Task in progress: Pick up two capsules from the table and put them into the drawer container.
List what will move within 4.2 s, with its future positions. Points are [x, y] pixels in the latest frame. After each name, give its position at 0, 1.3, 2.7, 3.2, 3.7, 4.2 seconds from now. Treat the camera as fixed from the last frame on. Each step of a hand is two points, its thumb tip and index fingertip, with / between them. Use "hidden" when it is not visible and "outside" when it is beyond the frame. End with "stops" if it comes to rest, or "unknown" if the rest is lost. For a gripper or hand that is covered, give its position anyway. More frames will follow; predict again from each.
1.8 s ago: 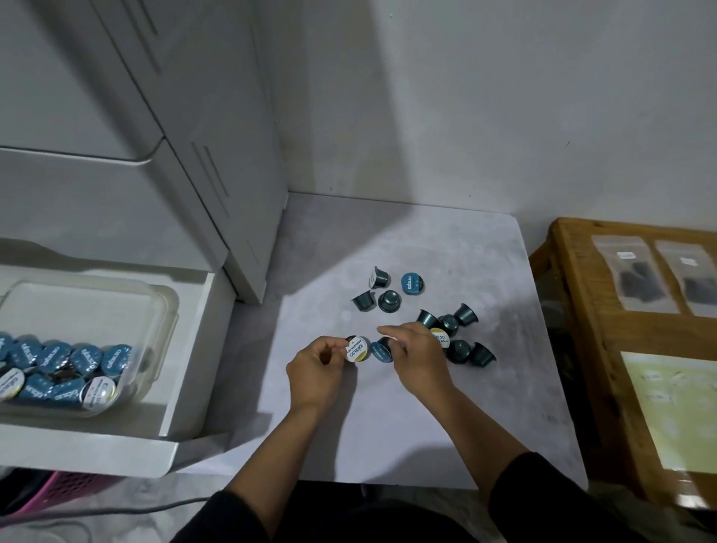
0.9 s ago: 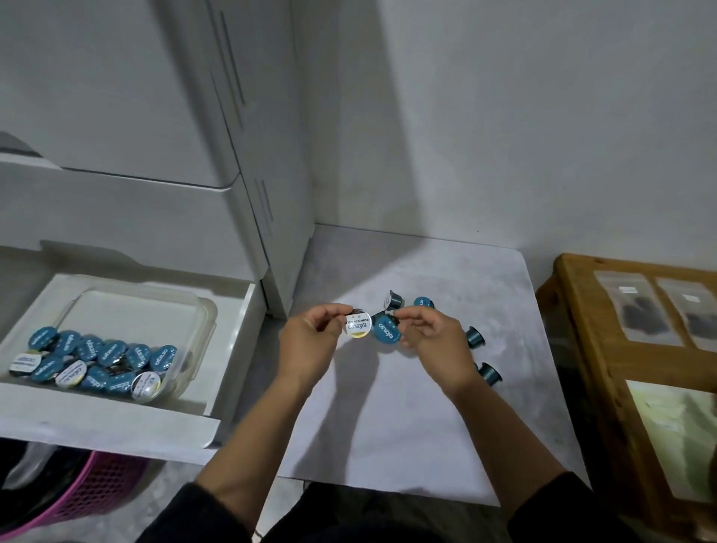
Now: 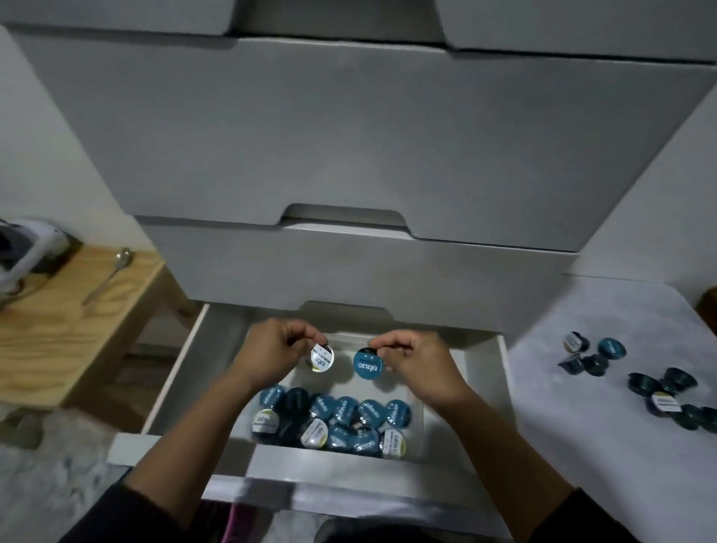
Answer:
white-lidded coffee capsule: [320, 357] [282, 375] [272, 367] stops
blue-lidded coffee capsule: [367, 363] [304, 379] [293, 371] stops
left hand: [309, 341]/[326, 344] [266, 356]/[279, 353] [519, 404]/[495, 359] [614, 423]/[591, 393] [583, 365]/[576, 350] [572, 351]/[574, 350]
right hand: [379, 349]/[367, 346] [315, 373]/[307, 368] [540, 402]/[535, 373] [653, 424]/[642, 404] [607, 382]/[592, 361] [593, 366]/[578, 357]

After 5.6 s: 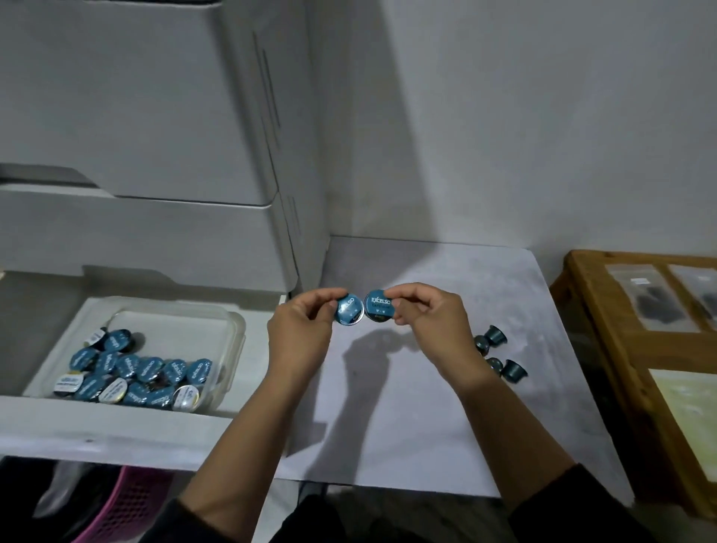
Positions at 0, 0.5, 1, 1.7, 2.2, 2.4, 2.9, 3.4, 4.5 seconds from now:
blue-lidded coffee capsule: [348, 309] [178, 315] [112, 324] [125, 344] stops
blue-lidded coffee capsule: [379, 305] [218, 309] [139, 326] [157, 345] stops
left hand: [332, 301]/[348, 292] [166, 304]/[175, 299] [102, 308]/[116, 310] [117, 331]/[129, 333] [118, 325]/[133, 326] [112, 323]/[132, 316] [98, 325]/[109, 303] [302, 362]/[302, 322] [500, 361]/[506, 350]
right hand: [398, 301]/[384, 295] [232, 301]/[213, 299] [144, 317]/[125, 315] [173, 334]/[150, 335] [153, 329]/[161, 325] [138, 323]/[159, 308] [137, 340]/[175, 329] [339, 376]/[357, 360] [512, 366]/[519, 356]

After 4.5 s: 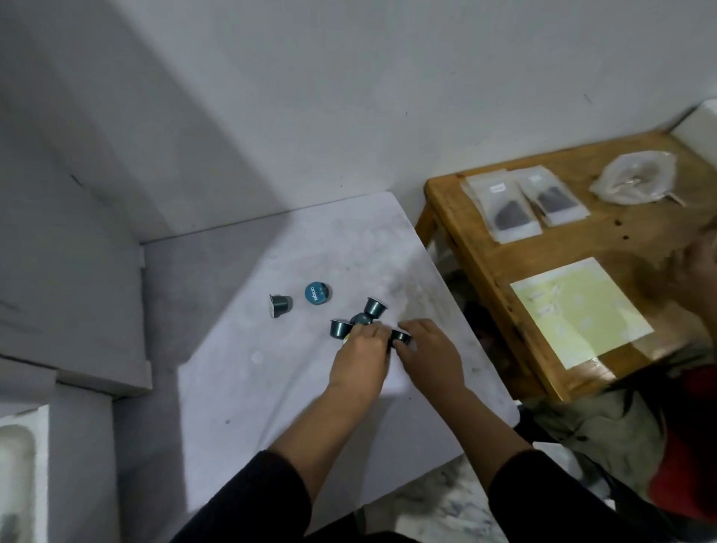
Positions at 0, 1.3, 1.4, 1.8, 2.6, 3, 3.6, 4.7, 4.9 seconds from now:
blue-lidded coffee capsule: [387, 338] [360, 415] [359, 416] [359, 414] [191, 441] outside outside hidden hidden
white-lidded coffee capsule: [400, 338] [408, 378] [407, 377] [396, 386] [250, 423] outside outside outside outside
left hand: [383, 339]/[388, 322] [346, 407]/[355, 403] [351, 404]/[350, 402] [352, 414]/[358, 404] [162, 456]/[168, 449] outside outside outside outside
right hand: [396, 337]/[401, 321] [404, 378]/[405, 361] [406, 376]/[404, 362] [407, 383]/[403, 377] [280, 404]/[258, 404] outside outside outside outside

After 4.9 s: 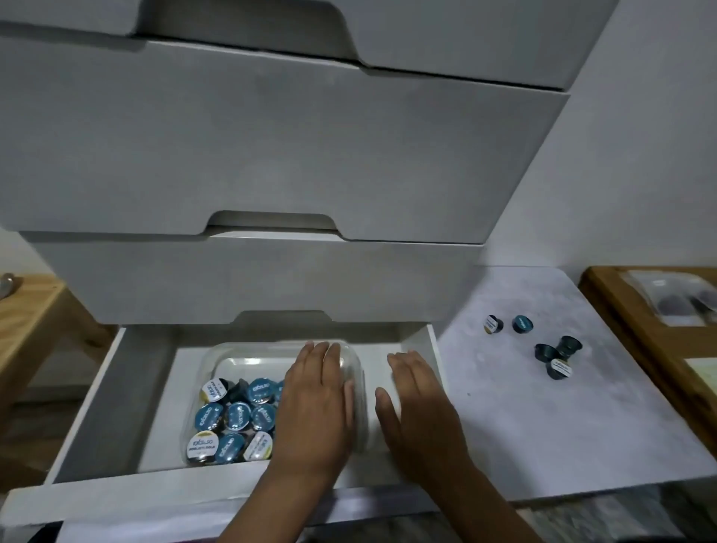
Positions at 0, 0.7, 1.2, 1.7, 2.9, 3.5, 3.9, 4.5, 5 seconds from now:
blue-lidded coffee capsule: [544, 353] [544, 353] [546, 356] [547, 358] [488, 347] [257, 351] [223, 362] [230, 363] [220, 365]
white-lidded coffee capsule: [559, 368] [559, 368] [559, 368] [567, 370] [541, 343] [309, 357] [253, 359] [252, 361] [247, 366]
left hand: [348, 390]/[334, 354] [586, 422]/[558, 384] [560, 367]/[558, 352] [560, 342]/[563, 348] [487, 351]/[498, 335] [242, 358]/[246, 343] [203, 358]/[211, 349] [212, 358]/[223, 355] [209, 357]/[216, 357]
right hand: [380, 387]/[389, 362] [609, 417]/[609, 387] [578, 381]/[574, 364] [567, 370]/[561, 357] [556, 342]/[558, 331] [324, 352]/[315, 348] [266, 353]/[256, 349] [265, 357]/[257, 354] [258, 357]/[255, 358]

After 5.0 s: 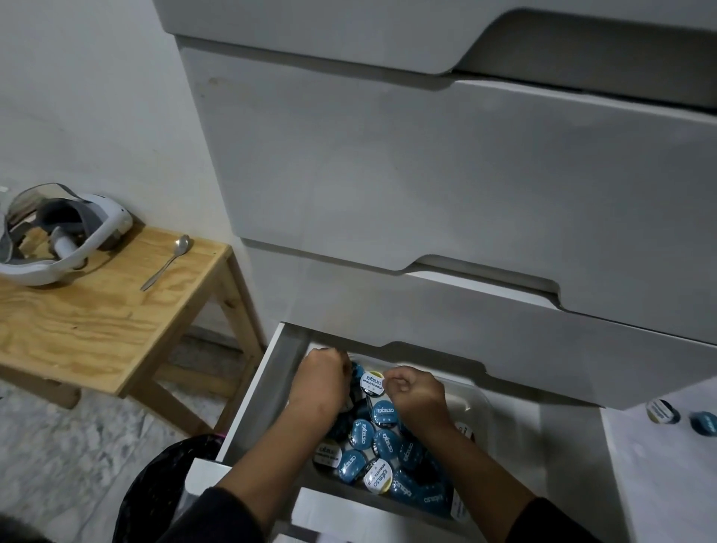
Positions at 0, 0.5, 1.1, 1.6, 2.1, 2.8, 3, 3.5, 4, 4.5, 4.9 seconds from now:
white-lidded coffee capsule: [662, 412] [662, 412] [662, 412] [662, 412] [664, 411] [669, 421] [672, 426] outside [712, 438] [435, 389] [397, 379]
blue-lidded coffee capsule: [704, 423] [704, 423] [704, 423] [704, 423] [704, 423] [695, 431] [693, 437] outside outside [472, 404] [422, 389]
left hand: [342, 364]/[346, 364] [350, 402]/[346, 373] [534, 483]/[510, 420] outside [690, 421]/[695, 429] [676, 414]/[689, 415] [680, 417]/[690, 420] outside outside [426, 390]/[438, 381] [387, 372]/[396, 367]
right hand: [386, 378]/[382, 377] [384, 417]/[392, 393] [558, 474]/[564, 446] outside outside [704, 432]/[694, 416] outside/[697, 424] outside outside [490, 409]/[486, 402] [435, 392]/[427, 388]

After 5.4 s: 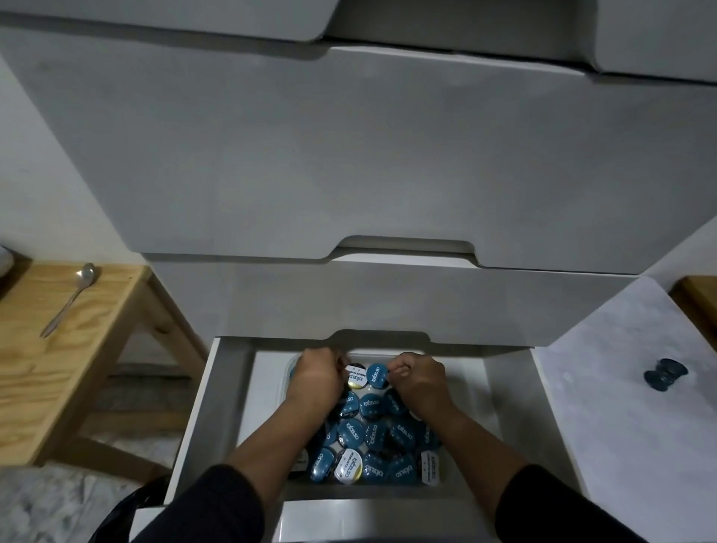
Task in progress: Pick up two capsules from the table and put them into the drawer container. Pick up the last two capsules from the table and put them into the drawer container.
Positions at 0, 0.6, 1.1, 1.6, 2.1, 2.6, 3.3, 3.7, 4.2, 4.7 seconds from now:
white-lidded coffee capsule: [656, 380] [656, 380] [656, 380] [656, 380] [656, 380] [658, 377] [634, 371] [642, 367] [638, 361] [688, 370]
blue-lidded coffee capsule: [671, 369] [671, 369] [671, 369] [671, 369] [671, 369] [670, 367] [662, 374] [661, 375] [674, 369] outside
left hand: [344, 368]/[350, 362] [354, 410]/[345, 380] [481, 430]/[468, 391] outside [687, 408]/[665, 387] [679, 382]/[670, 371] [633, 353]/[627, 356] [657, 360]/[655, 359] [638, 359]/[644, 355] [690, 377]/[692, 364]
right hand: [395, 372]/[386, 371] [398, 418]/[404, 381] [549, 431]/[544, 410] outside outside [683, 366]/[677, 358] [666, 385]/[667, 374] [670, 384]/[668, 377] [686, 381]/[692, 371] outside

